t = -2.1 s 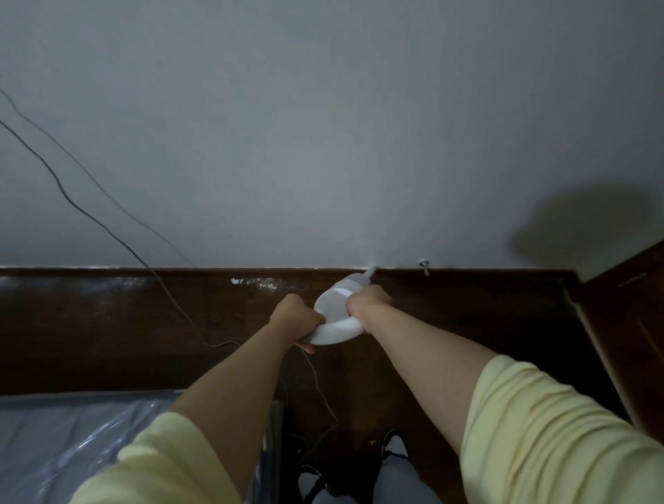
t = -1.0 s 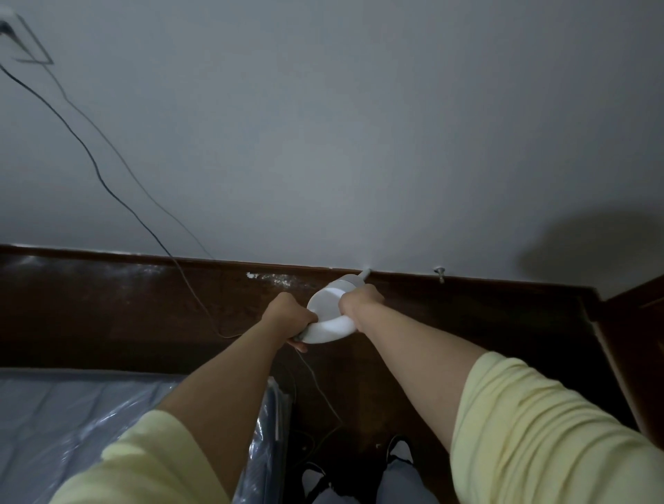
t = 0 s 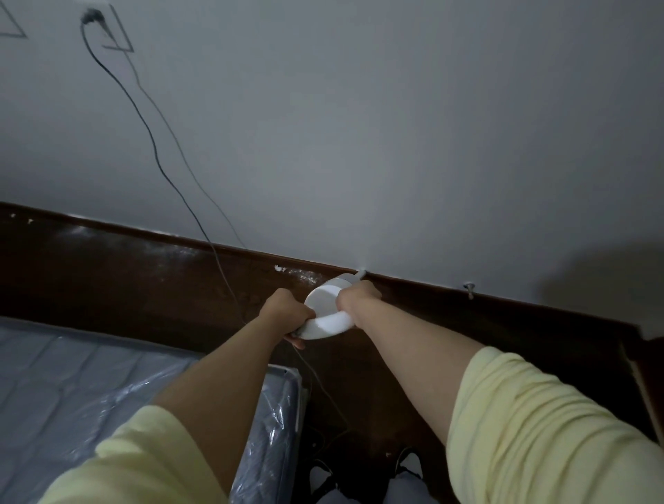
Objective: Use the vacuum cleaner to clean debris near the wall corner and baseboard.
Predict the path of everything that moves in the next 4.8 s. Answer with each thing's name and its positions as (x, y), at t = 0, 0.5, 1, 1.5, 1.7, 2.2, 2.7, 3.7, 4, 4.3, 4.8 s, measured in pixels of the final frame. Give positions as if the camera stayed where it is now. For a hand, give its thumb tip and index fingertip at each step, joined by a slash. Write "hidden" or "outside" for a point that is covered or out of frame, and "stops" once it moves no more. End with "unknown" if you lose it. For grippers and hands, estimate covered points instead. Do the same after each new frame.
white corded handheld vacuum cleaner: (328, 302) (322, 302) (305, 303) (322, 304) (345, 302) (418, 309) (489, 325) (514, 334) (449, 318) (391, 304) (335, 308)
left hand: (310, 320)/(298, 321) (304, 322)/(292, 323) (288, 323)/(278, 326) (308, 321)/(296, 322) (332, 318)/(319, 320) (417, 330)/(397, 329) (492, 344)/(472, 342) (509, 354)/(494, 356) (440, 335)/(423, 336) (380, 321)/(365, 321) (320, 327)/(307, 324)
right hand: (348, 300)/(359, 296) (340, 300)/(353, 293) (324, 300)/(337, 293) (341, 303)/(351, 294) (363, 303)/(371, 296) (437, 309)/(436, 303) (505, 326)/(500, 319) (538, 337)/(535, 331) (471, 317)/(476, 310) (412, 301)/(419, 297) (354, 311)/(374, 292)

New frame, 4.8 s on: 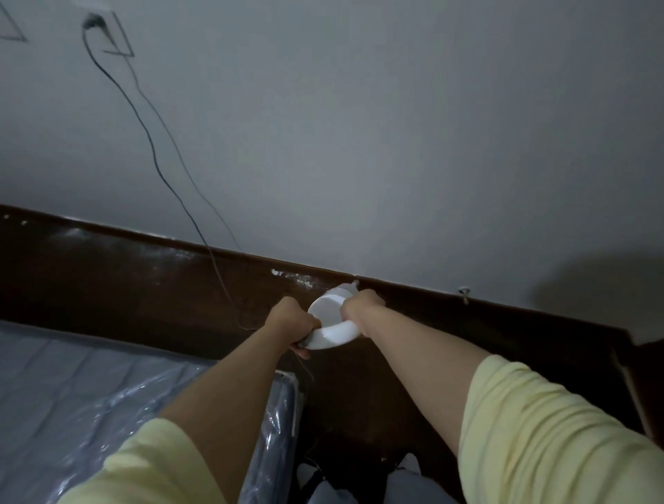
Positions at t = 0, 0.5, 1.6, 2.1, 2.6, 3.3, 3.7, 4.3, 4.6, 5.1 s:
white corded handheld vacuum cleaner: (331, 312) (289, 304) (262, 300) (295, 299) (270, 308) (332, 317) (334, 329) (268, 328) (283, 315) (268, 295)
left hand: (316, 330)/(303, 328) (279, 321)/(270, 321) (251, 316)/(242, 319) (283, 314)/(275, 315) (257, 323)/(249, 326) (320, 332)/(312, 332) (322, 346)/(312, 345) (254, 345)/(245, 349) (270, 331)/(261, 335) (257, 312)/(248, 314)
right hand: (350, 314)/(369, 296) (309, 296)/(318, 289) (278, 296)/(289, 292) (311, 296)/(321, 294) (287, 306)/(296, 303) (350, 315)/(354, 312) (350, 328)/(355, 325) (284, 331)/(293, 326) (299, 317)/(309, 312) (284, 292)/(293, 290)

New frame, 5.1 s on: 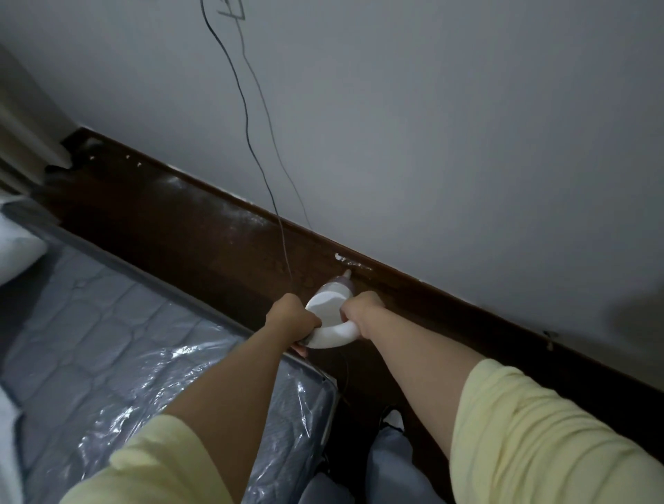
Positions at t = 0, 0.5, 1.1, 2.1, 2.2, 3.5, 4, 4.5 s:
white corded handheld vacuum cleaner: (329, 308) (321, 291) (338, 284) (359, 301) (361, 301) (360, 325) (316, 295) (331, 236)
left hand: (315, 326)/(305, 322) (312, 309)/(300, 308) (328, 302)/(320, 298) (347, 317)/(338, 311) (348, 319)/(338, 313) (344, 338)/(333, 332) (305, 311)/(294, 304) (329, 245)/(316, 247)
right hand: (346, 309)/(356, 306) (339, 290)/(349, 284) (354, 287)/(362, 283) (375, 310)/(381, 305) (376, 311)/(383, 305) (376, 334)/(386, 328) (333, 296)/(343, 290) (347, 235)/(352, 233)

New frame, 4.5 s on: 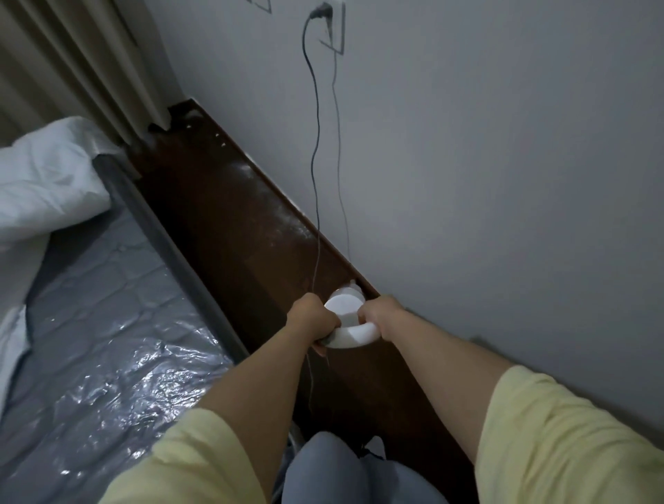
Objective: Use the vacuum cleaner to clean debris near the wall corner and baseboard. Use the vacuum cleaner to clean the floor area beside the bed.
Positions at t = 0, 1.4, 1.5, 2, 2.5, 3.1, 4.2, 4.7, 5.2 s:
white corded handheld vacuum cleaner: (345, 312) (344, 248) (352, 244) (338, 223) (314, 205) (293, 191) (278, 178) (285, 183) (265, 174)
left hand: (336, 326)/(324, 319) (307, 239)/(302, 243) (314, 236)/(311, 242) (340, 231)/(330, 238) (307, 213)/(303, 221) (288, 198)/(285, 207) (273, 187)/(272, 191) (277, 186)/(273, 193) (250, 169)/(248, 178)
right hand: (363, 317)/(371, 312) (363, 247)/(365, 242) (372, 245)/(374, 238) (352, 229)/(356, 226) (330, 210)/(332, 208) (309, 194)/(314, 196) (292, 181)/(296, 181) (298, 186)/(299, 185) (275, 178)/(280, 182)

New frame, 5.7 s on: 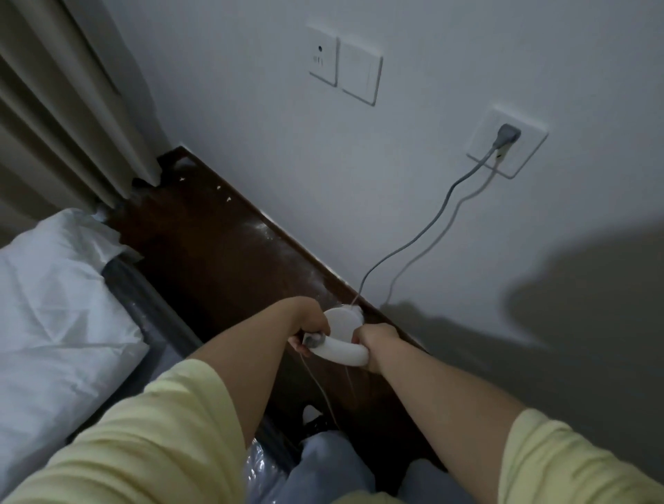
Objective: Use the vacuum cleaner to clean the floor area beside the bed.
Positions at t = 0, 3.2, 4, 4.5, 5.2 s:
white corded handheld vacuum cleaner: (341, 329) outside outside (477, 428) (371, 366)
left hand: (322, 329)/(311, 321) outside outside (492, 463)/(474, 460) (370, 395)/(358, 391)
right hand: (354, 344)/(358, 342) outside outside/(530, 486) (496, 421)/(485, 402) (391, 366)/(391, 352)

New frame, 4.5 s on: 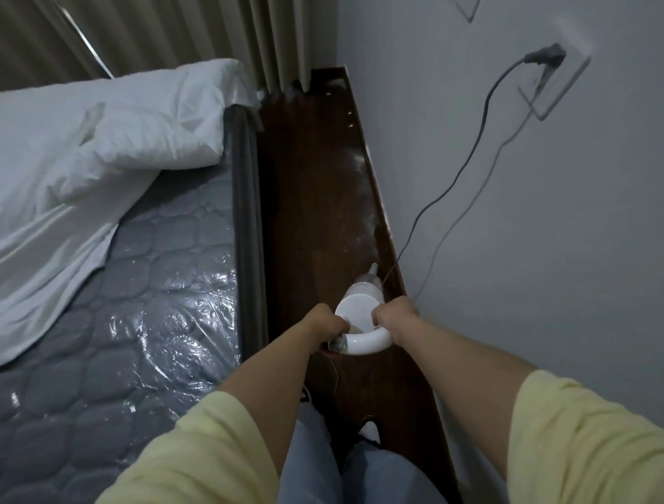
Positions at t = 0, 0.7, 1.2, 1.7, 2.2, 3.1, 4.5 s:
white corded handheld vacuum cleaner: (359, 313) (321, 228) (330, 203) (335, 172) (332, 176) (348, 202) (331, 252)
left hand: (345, 332)/(339, 331) (304, 240)/(303, 241) (316, 214)/(315, 215) (322, 177)/(320, 183) (322, 164)/(321, 174) (338, 204)/(337, 211) (317, 259)/(318, 263)
right hand: (376, 318)/(385, 312) (333, 233)/(345, 234) (343, 207)/(354, 209) (346, 177)/(357, 180) (347, 190)/(348, 183) (364, 216)/(365, 214) (346, 264)/(348, 263)

